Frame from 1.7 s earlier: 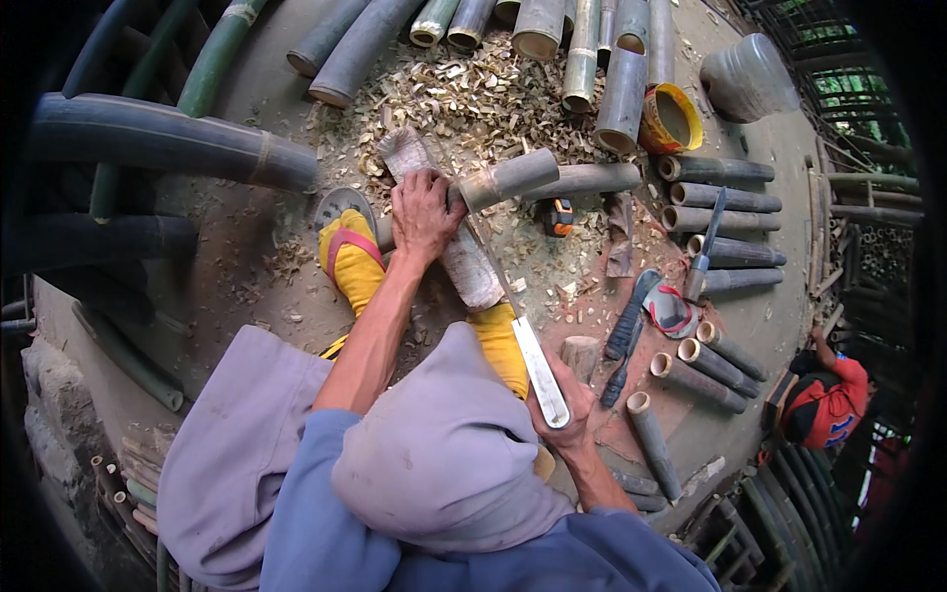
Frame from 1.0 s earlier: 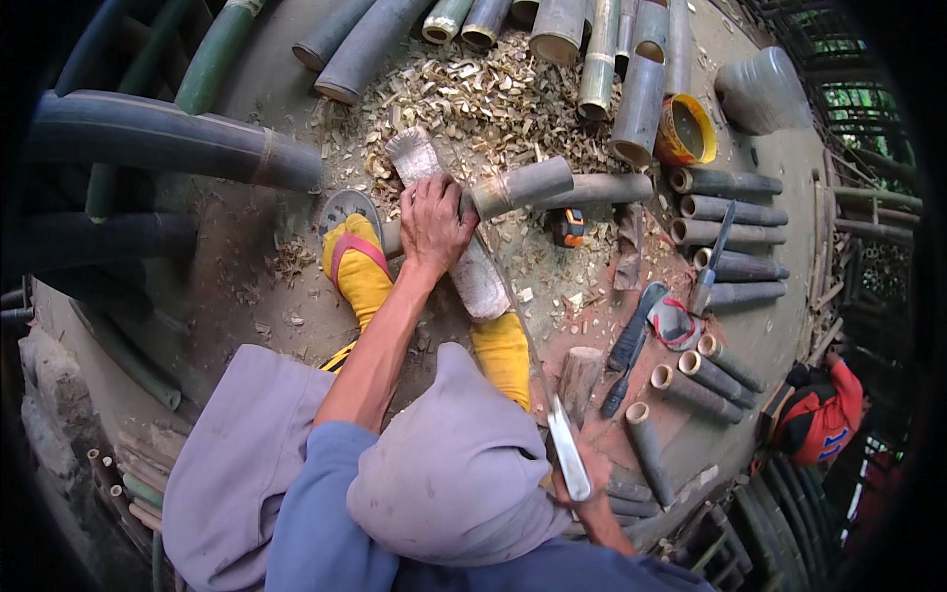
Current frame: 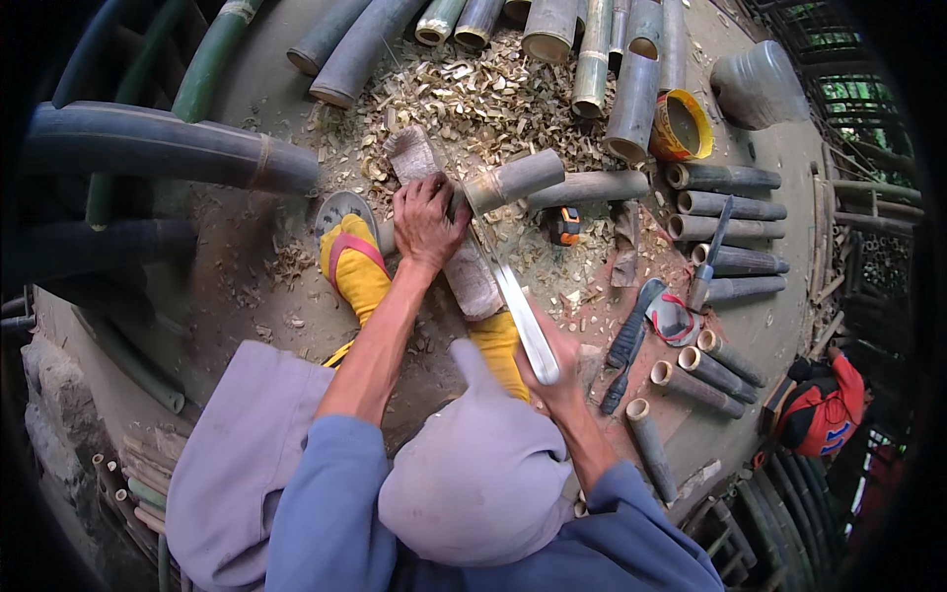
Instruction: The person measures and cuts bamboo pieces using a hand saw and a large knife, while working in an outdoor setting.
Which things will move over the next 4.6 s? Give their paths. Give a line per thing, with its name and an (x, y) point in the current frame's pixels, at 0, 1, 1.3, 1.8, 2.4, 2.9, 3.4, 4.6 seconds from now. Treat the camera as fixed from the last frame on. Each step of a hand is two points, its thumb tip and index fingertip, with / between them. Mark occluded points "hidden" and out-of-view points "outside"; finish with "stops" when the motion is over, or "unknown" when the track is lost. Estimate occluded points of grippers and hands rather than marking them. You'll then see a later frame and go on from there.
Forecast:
hand saw with white handle: (493, 259) (489, 263) (502, 276) (494, 271) (488, 247) (540, 349) (537, 345) (496, 260)
left hand: (463, 205)/(451, 189) (457, 204)/(437, 193) (464, 203)/(445, 193) (458, 196)/(438, 187) (457, 151)/(444, 135) (532, 174)/(528, 151) (528, 176)/(526, 153) (531, 169)/(530, 146)
right hand: (525, 364)/(535, 328) (526, 364)/(537, 325) (534, 367)/(541, 329) (534, 380)/(545, 339) (519, 351)/(530, 304) (563, 448)/(575, 409) (561, 448)/(575, 415) (532, 371)/(542, 332)

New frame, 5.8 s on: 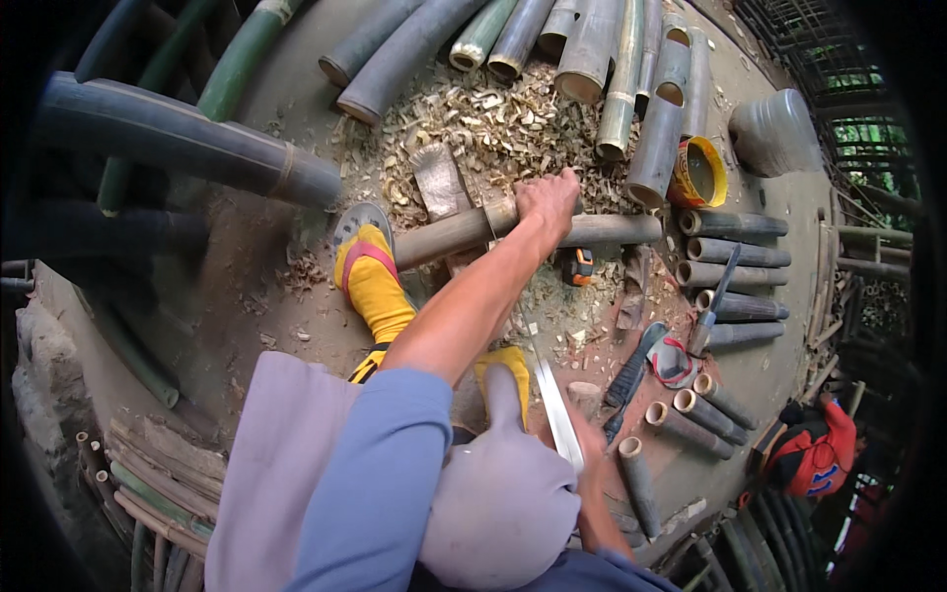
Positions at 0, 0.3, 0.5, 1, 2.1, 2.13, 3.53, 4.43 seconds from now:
hand saw with white handle: (530, 337) (525, 309) (530, 342) (529, 332) (539, 387) (540, 387) (736, 426) (730, 417)
tan bamboo tube: (441, 238) (446, 238) (440, 236) (439, 235) (430, 238) (434, 237) (460, 255) (472, 238)
left hand: (549, 209)/(552, 184) (554, 211)/(558, 187) (545, 207)/(549, 184) (546, 210)/(549, 187) (541, 206)/(546, 185) (545, 207)/(550, 186) (413, 113)/(441, 60) (441, 250)/(445, 204)
right hand: (545, 431)/(559, 396) (539, 404)/(550, 367) (544, 442)/(561, 408) (547, 442)/(561, 409) (553, 484)/(571, 457) (555, 491)/(571, 466) (691, 472)/(714, 461) (591, 291)/(585, 253)

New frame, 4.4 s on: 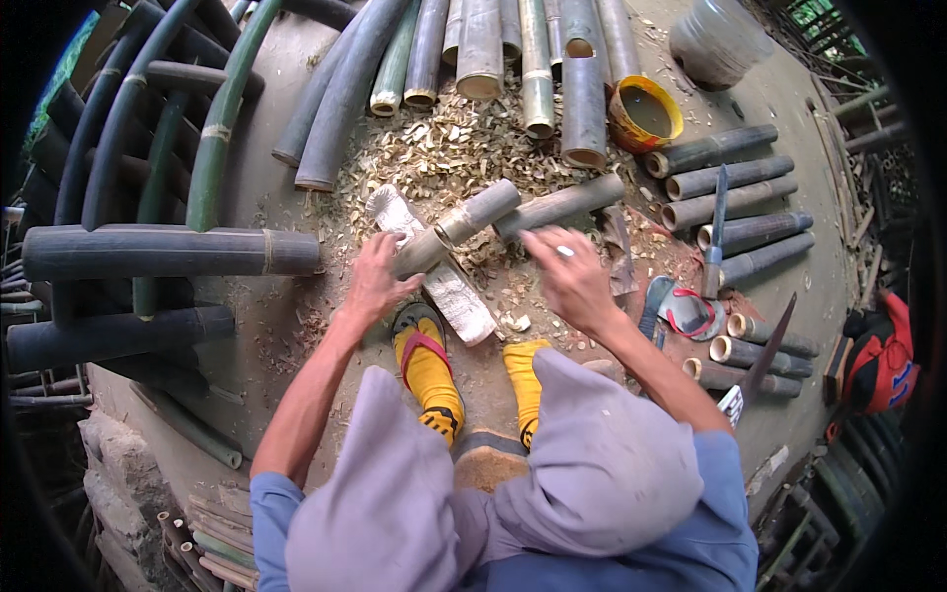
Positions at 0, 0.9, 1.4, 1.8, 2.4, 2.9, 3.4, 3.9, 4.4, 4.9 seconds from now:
tan bamboo tube: (414, 258) (487, 259) (515, 230) (488, 205) (454, 252) (424, 262) (402, 279) (396, 278) stops
short bamboo end piece with node: (478, 212) (519, 280) (509, 248) (483, 205) (503, 208) (517, 186) (517, 186) (571, 179) hidden hidden
large knife with blue-grey handle: (718, 228) (718, 228) (716, 232) (611, 285) (644, 229) (712, 201) (702, 215) stops
left hand: (414, 276)/(403, 236) (481, 296)/(469, 242) (482, 283)/(466, 221) (470, 254)/(440, 199) (465, 277)/(451, 223) (415, 290)/(400, 243) (402, 295)/(394, 253) (397, 295)/(389, 251) (402, 293)/(395, 249) (369, 327)/(345, 284)
right hand: (555, 268)/(528, 235) (514, 302)/(531, 243) (697, 279)/(721, 271) (652, 371)/(662, 333) (640, 343)/(669, 295) (707, 260)/(721, 256) (589, 236)/(607, 202) (592, 180)/(587, 176) (633, 134)/(629, 123) (472, 336)/(489, 285)

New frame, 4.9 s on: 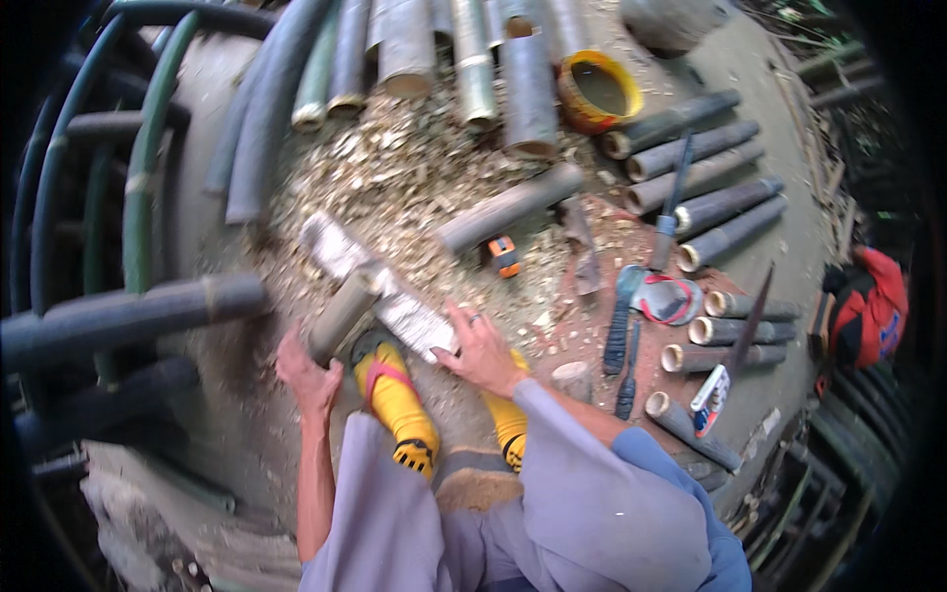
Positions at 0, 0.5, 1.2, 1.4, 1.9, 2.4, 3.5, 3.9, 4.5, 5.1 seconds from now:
tan bamboo tube: (340, 317) (321, 382) (298, 447) (313, 430) (353, 454) (353, 454) (353, 454) (315, 409) hidden hidden
large knife with blue-grey handle: (675, 195) (675, 195) (675, 195) (675, 195) (675, 195) (675, 195) (675, 195) (670, 186) (694, 195) (779, 209)
pale wooden block: (382, 289) (395, 288) (391, 288) (391, 288) (398, 288) (398, 306) (429, 333) stops
grey-brown bamboo tube: (511, 207) (511, 207) (547, 196) (604, 188) (593, 220) stops
dark notched wood piece: (580, 246) (580, 246) (580, 246) (580, 246) (586, 260) (467, 309) (459, 322) stops
left hand: (332, 359)/(299, 320) (298, 409)/(276, 377) (265, 324)/(242, 287) (305, 356)/(283, 332) (382, 305)/(403, 252) (390, 334)/(377, 280) (315, 338)/(301, 313) (307, 408)/(288, 393) (231, 352)/(203, 304) (300, 309)/(277, 284)
right hand: (438, 356)/(448, 300) (478, 318)/(456, 271) (554, 203)/(550, 168) (601, 203)/(609, 167) (567, 288)/(598, 256) (449, 322)/(470, 299) (619, 265)/(633, 248) (644, 246)/(666, 222) (682, 230)/(680, 232) (687, 347)/(701, 321)

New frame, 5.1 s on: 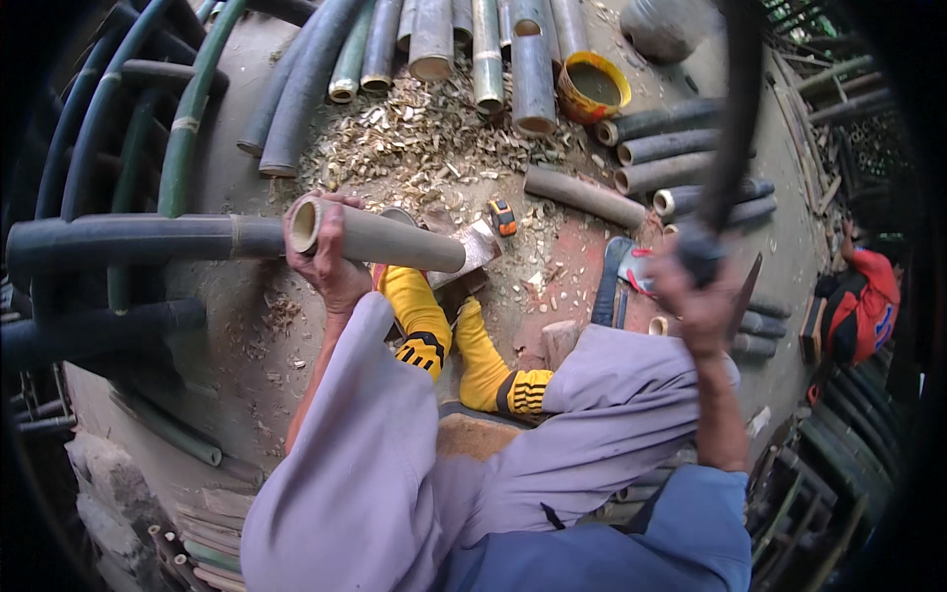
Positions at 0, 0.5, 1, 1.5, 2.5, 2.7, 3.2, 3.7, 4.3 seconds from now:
tan bamboo tube: (377, 238) (452, 133) (478, 154) (478, 168) (464, 194) (487, 187) (496, 136) (485, 151) (441, 190)
large knife with blue-grey handle: (731, 148) (476, 236) (471, 220) (481, 211) (524, 171) (477, 229) (470, 236) (475, 224) (489, 185)
left hand: (336, 209)/(318, 193) (359, 202)/(340, 187) (402, 205)/(359, 179) (416, 213)/(375, 179) (407, 244)/(372, 198) (417, 248)/(390, 198) (367, 217)/(347, 183) (357, 237)/(334, 208) (351, 261)/(336, 219)
right hand: (662, 260)/(672, 241) (493, 308)/(511, 291) (484, 297)/(500, 278) (491, 298)/(509, 276) (497, 287)/(521, 269) (495, 308)/(505, 292) (492, 312)/(503, 292) (500, 295)/(513, 279) (497, 297)/(511, 276)

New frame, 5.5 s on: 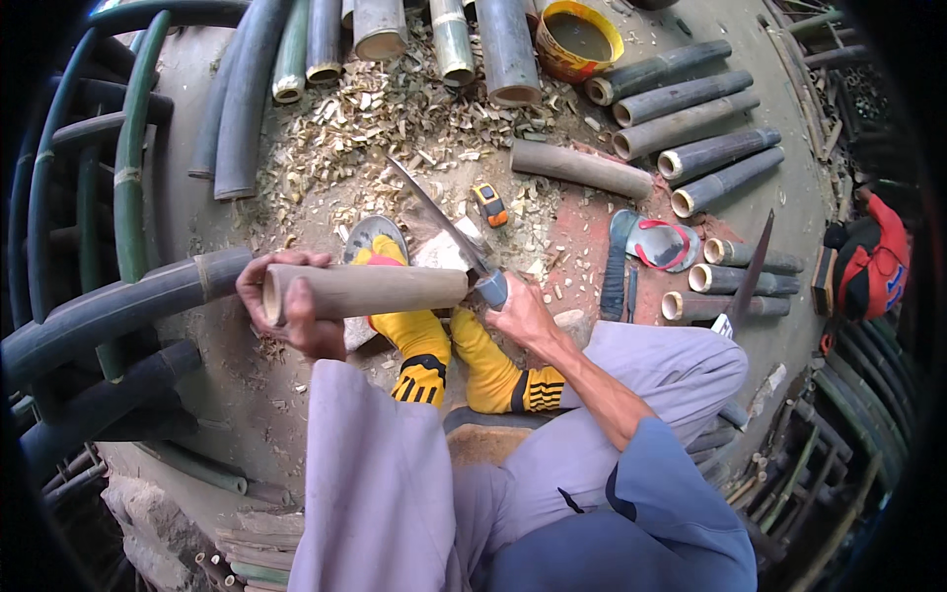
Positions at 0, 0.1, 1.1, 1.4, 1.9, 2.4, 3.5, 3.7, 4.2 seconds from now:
tan bamboo tube: (365, 290) (363, 290) (376, 282) (374, 286) (384, 285) (363, 273) (369, 292) (369, 289) (376, 284)
large knife with blue-grey handle: (450, 228) (447, 227) (453, 226) (498, 233) (453, 233) (486, 241) (450, 213) (469, 259) (481, 248)
left hand: (299, 276)/(259, 247) (291, 286)/(257, 261) (331, 289)/(275, 253) (338, 302)/(290, 255) (349, 303)/(310, 245) (293, 269)/(260, 247) (323, 333)/(297, 280) (328, 320)/(295, 255) (325, 322)/(289, 271)

